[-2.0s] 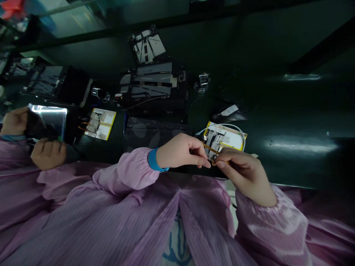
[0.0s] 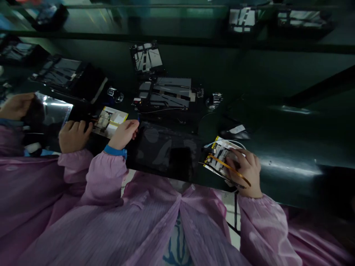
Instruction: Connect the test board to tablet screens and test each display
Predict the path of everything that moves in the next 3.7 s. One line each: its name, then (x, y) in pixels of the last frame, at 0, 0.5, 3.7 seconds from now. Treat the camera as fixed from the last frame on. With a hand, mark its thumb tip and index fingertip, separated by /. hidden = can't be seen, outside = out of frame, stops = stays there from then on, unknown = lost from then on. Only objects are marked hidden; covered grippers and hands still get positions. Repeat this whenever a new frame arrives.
left hand: (139, 124)/(139, 126) (139, 123)/(137, 130) (134, 133)/(137, 128)

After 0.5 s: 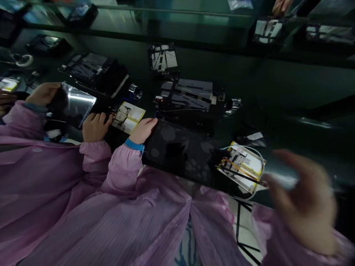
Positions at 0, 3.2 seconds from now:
left hand: (157, 120)/(154, 127) (155, 129)/(156, 125)

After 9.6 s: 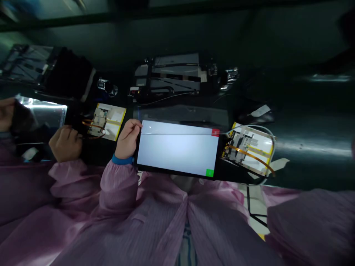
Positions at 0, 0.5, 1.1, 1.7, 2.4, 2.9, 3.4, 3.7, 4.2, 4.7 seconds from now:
white USB cable: (265, 130) (265, 130) (265, 130) (265, 130) (265, 130) (259, 129) (254, 127) (278, 141) (277, 140) (272, 139)
left hand: (141, 123)/(144, 125) (128, 120)/(141, 137) (139, 125)/(147, 118) (146, 133)/(149, 118) (142, 124)/(145, 116) (142, 124)/(143, 116) (142, 122)/(141, 115) (143, 122)/(141, 115) (145, 123)/(142, 115) (142, 122)/(142, 115)

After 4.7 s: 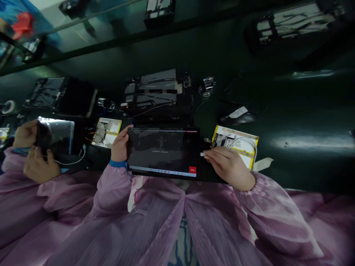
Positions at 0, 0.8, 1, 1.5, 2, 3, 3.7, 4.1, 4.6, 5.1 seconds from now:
white USB cable: (241, 140) (236, 140) (235, 139) (237, 140) (242, 140) (243, 140) (245, 139) (245, 139) (235, 138) (228, 140)
right hand: (207, 156)/(201, 154) (204, 155)/(201, 153) (201, 155)/(200, 153) (203, 153)/(204, 156) (203, 152)/(205, 160) (205, 153)/(206, 160) (203, 153)/(204, 160) (202, 153)/(203, 161) (203, 154)/(198, 152) (201, 152)/(198, 150)

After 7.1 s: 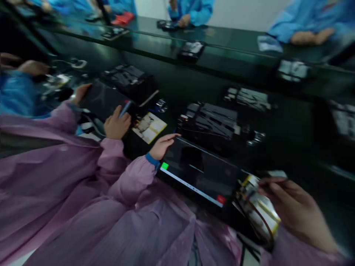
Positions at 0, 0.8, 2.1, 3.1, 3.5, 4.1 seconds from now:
black tablet screen: (199, 174) (195, 172) (197, 173) (206, 177) (202, 176) (201, 173)
black plug cable: (261, 214) (271, 187) (260, 178) (258, 182) (257, 184) (256, 188)
right hand: (267, 181)/(262, 185) (252, 190)/(246, 188) (245, 185)/(238, 182) unknown

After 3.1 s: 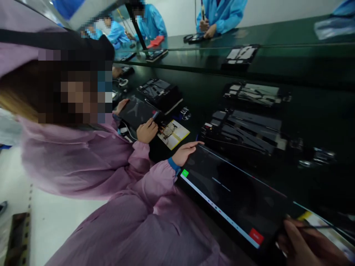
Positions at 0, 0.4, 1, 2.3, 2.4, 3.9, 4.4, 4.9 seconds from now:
black tablet screen: (233, 196) (228, 194) (227, 190) (223, 183) (224, 184) hidden hidden (227, 188)
black plug cable: (319, 222) (317, 224) (314, 229) hidden hidden hidden hidden hidden

